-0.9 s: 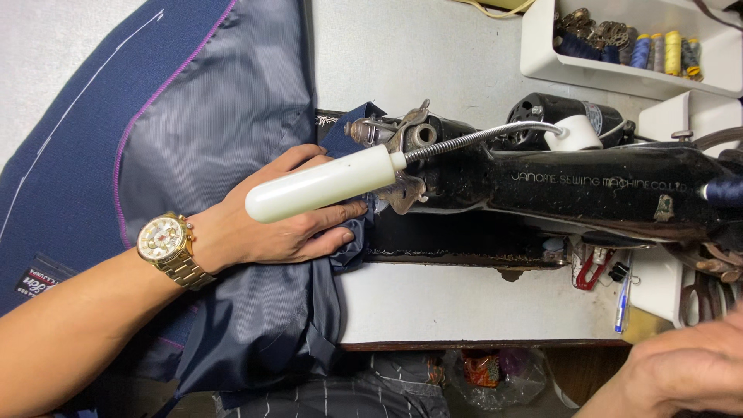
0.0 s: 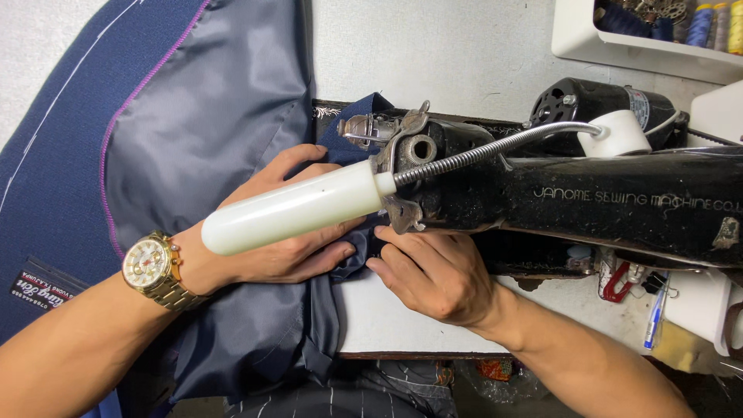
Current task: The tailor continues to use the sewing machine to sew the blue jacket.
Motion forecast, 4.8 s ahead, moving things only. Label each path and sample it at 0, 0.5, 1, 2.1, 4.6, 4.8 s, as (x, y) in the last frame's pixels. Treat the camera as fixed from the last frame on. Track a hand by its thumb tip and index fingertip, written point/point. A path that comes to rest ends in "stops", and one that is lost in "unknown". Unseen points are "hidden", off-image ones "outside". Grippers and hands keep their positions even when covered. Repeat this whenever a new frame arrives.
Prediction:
blue jacket with gray lining: (195, 163) (196, 166) (195, 172) (201, 183) (190, 194) (188, 196)
left hand: (353, 252)/(357, 218) (350, 233)/(331, 220) (343, 226)/(320, 217) (358, 243)/(342, 241) (310, 176)/(308, 207) (309, 178)/(307, 215)
right hand: (371, 264)/(388, 259) (394, 263)/(386, 261) (362, 269)/(362, 261) (366, 290)/(382, 282) (352, 289)/(388, 286) (352, 290)/(388, 287)

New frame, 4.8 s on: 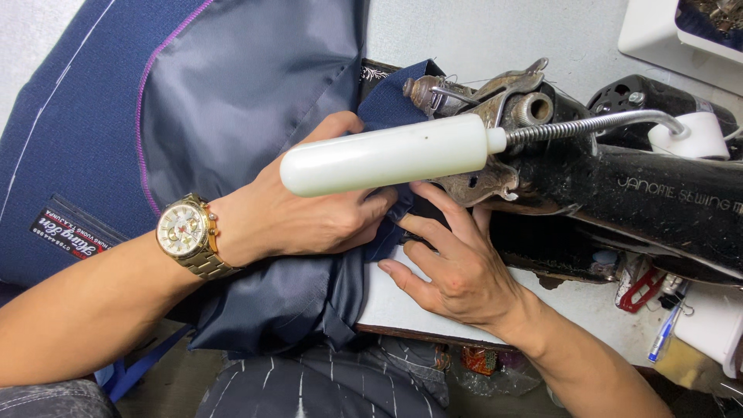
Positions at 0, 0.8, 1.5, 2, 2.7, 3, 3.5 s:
blue jacket with gray lining: (232, 139) (238, 134) (237, 124) stops
left hand: (359, 140)/(353, 178) (348, 149)/(394, 165) (370, 149)/(355, 168) (389, 216)/(385, 214) (392, 228)/(393, 215) (390, 230)/(396, 214) (380, 237)/(389, 201)
right hand: (381, 263)/(418, 264) (383, 270)/(423, 265) (378, 274)/(415, 262) (378, 272)/(416, 265) (381, 271)/(420, 263) (393, 257)/(421, 231) (393, 249)/(423, 213)

